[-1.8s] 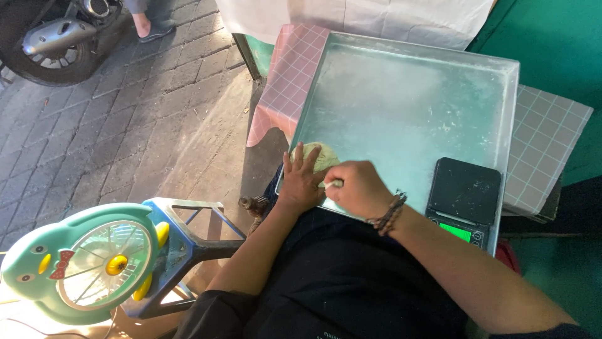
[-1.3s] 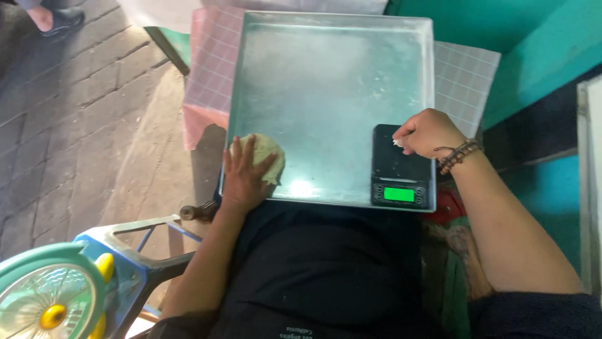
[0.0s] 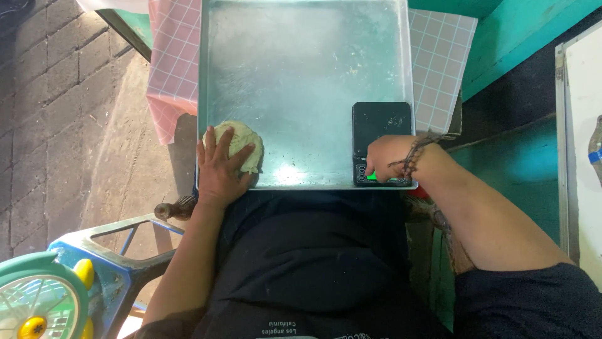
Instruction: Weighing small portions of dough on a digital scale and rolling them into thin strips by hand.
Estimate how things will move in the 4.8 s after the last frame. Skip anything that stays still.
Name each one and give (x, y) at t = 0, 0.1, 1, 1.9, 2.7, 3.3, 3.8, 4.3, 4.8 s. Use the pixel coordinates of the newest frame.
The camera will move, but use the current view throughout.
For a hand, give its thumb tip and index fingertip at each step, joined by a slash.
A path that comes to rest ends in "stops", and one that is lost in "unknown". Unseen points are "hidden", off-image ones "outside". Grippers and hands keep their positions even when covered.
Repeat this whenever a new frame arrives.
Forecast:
right hand: (381, 172)/(369, 175) (376, 176)/(367, 178) (383, 130)/(378, 127) (386, 120)/(384, 127) (384, 130)/(380, 131) (386, 122)/(383, 124) (384, 129)/(383, 127) (382, 131)/(382, 128) (292, 161)/(300, 162)

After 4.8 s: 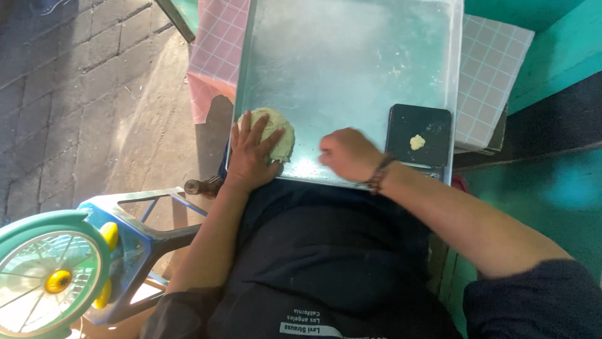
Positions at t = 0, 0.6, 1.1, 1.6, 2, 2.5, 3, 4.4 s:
small piece of dough: (417, 142) (417, 142) (414, 143) (412, 144) (414, 148) (408, 133) hidden hidden
left hand: (279, 161)/(285, 131) (280, 156)/(287, 143) (278, 157)/(287, 143) (283, 160)/(289, 140) (284, 162)/(282, 136) (276, 154)/(270, 128) (284, 58)/(302, 40) (349, 113)/(348, 45)
right hand: (322, 156)/(329, 157) (277, 162)/(280, 156) (378, 129)/(373, 136) (411, 145)/(421, 142) (412, 147)/(428, 153) (402, 131)/(413, 134) (288, 90)/(291, 94) (409, 69)/(357, 33)

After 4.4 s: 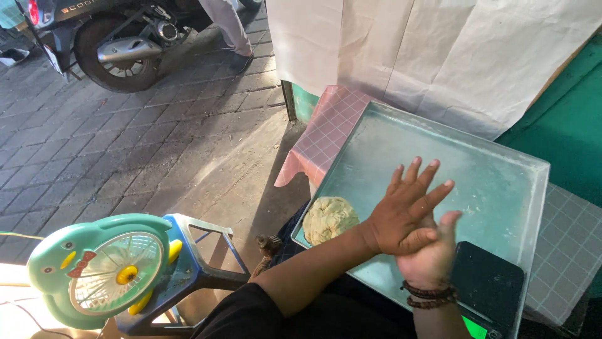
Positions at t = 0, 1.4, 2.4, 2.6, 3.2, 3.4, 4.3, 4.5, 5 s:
left hand: (434, 237)/(448, 186) (444, 258)/(469, 199) (450, 288)/(478, 220) (438, 250)/(448, 187) (441, 255)/(458, 191) (450, 288)/(473, 218) (440, 250)/(453, 190) (453, 301)/(479, 231) (440, 260)/(458, 204)
right hand: (494, 218)/(453, 175) (445, 225)/(432, 181) (485, 209)/(434, 169) (479, 208)/(427, 167) (451, 205)/(407, 171) (482, 207)/(429, 164) (454, 199)/(409, 176) (484, 214)/(430, 171) (493, 222)/(443, 176)

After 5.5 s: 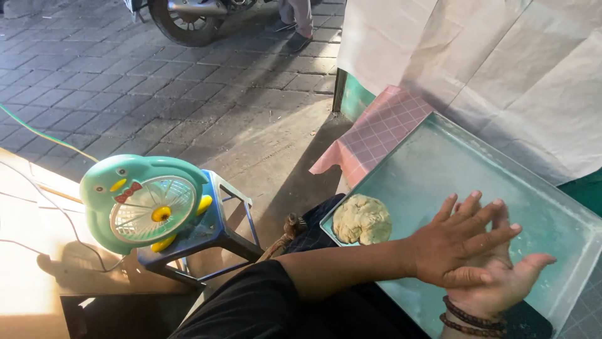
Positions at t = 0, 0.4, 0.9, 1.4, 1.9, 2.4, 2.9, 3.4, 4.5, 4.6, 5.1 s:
left hand: (483, 279)/(510, 229) (488, 285)/(520, 231) (497, 320)/(548, 271) (495, 281)/(527, 227) (495, 332)/(546, 270) (501, 304)/(543, 248) (487, 285)/(517, 231) (488, 319)/(532, 268) (505, 321)/(553, 265) (506, 307)/(550, 249) (490, 291)/(521, 235)
right hand: (550, 262)/(504, 200) (557, 262)/(510, 207) (524, 253)/(487, 204) (550, 263)/(504, 205) (541, 262)/(502, 206) (555, 267)/(512, 218) (549, 257)/(498, 202) (557, 265)/(511, 209) (556, 254)/(492, 196) (556, 258)/(490, 196) (537, 245)/(483, 191)

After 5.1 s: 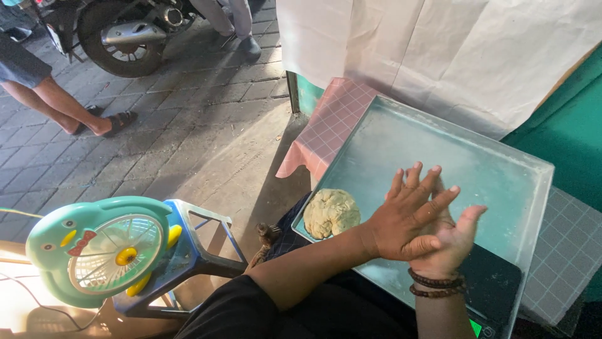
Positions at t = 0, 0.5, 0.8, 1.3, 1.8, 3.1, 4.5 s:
left hand: (440, 250)/(455, 191) (448, 263)/(466, 202) (452, 284)/(480, 215) (447, 263)/(470, 195) (443, 260)/(458, 197) (442, 258)/(470, 196) (449, 274)/(481, 208)
right hand: (474, 196)/(423, 158) (463, 199)/(412, 162) (468, 204)/(415, 164) (484, 208)/(431, 165) (484, 210)/(440, 167) (479, 238)/(451, 179) (466, 202)/(418, 171)

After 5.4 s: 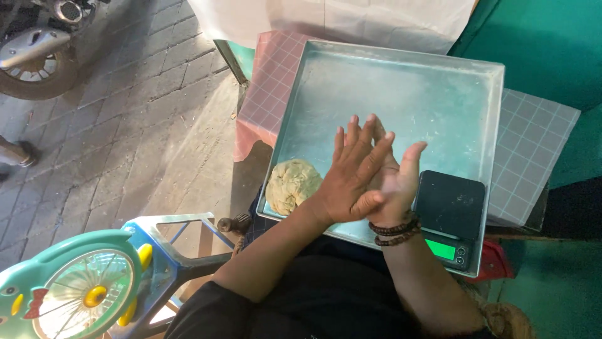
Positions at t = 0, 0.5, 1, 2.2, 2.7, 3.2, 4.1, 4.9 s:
left hand: (385, 204)/(390, 136) (399, 233)/(420, 157) (386, 197)/(393, 128) (371, 182)/(377, 127) (397, 218)/(409, 148) (382, 194)/(385, 130) (393, 217)/(400, 146) (394, 224)/(405, 149)
right hand: (423, 147)/(372, 114) (425, 142)/(372, 117) (400, 143)/(348, 125) (423, 139)/(373, 108) (416, 140)/(367, 116) (397, 143)/(347, 125) (406, 142)/(351, 118) (408, 144)/(358, 118)

